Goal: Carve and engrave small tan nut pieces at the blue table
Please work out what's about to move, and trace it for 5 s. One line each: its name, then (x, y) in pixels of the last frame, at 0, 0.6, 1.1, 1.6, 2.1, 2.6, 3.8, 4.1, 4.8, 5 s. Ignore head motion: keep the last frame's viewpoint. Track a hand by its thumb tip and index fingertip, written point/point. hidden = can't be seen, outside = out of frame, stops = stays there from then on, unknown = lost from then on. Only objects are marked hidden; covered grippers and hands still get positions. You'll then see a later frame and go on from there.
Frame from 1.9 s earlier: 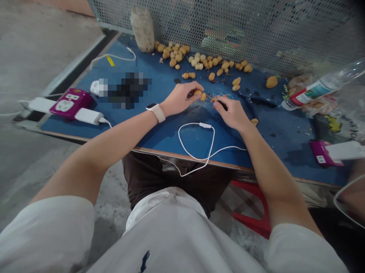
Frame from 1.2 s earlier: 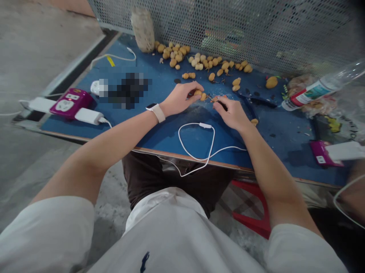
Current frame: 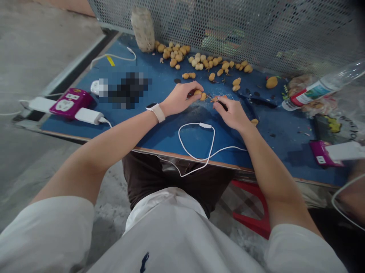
left hand: (200, 95)/(201, 94) (202, 95)/(201, 94) (202, 96)/(202, 94) (203, 97)/(202, 93) (203, 99)/(202, 93) (203, 100)/(202, 94) stops

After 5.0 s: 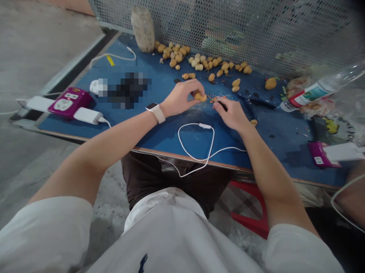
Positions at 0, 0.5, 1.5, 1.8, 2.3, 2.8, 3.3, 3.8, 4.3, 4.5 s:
left hand: (203, 103)/(201, 98) (203, 103)/(201, 97) (200, 103)/(199, 97) (201, 103)/(199, 96) (202, 101)/(199, 94) stops
right hand: (211, 102)/(212, 110) (211, 101)/(212, 110) (211, 102)/(211, 110) (211, 103)/(212, 110) (212, 101)/(212, 109) (211, 100)/(212, 108) (214, 96)/(210, 107) stops

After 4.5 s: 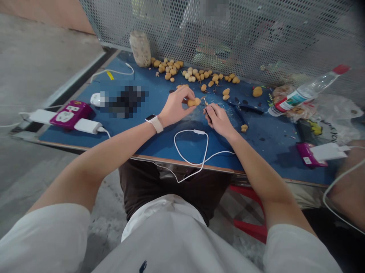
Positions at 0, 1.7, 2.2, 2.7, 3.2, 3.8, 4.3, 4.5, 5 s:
small tan gourd-shaped nut piece: (194, 102) (200, 101) stops
left hand: (198, 107)/(192, 102) (205, 105)/(199, 100) (204, 106)/(202, 98) stops

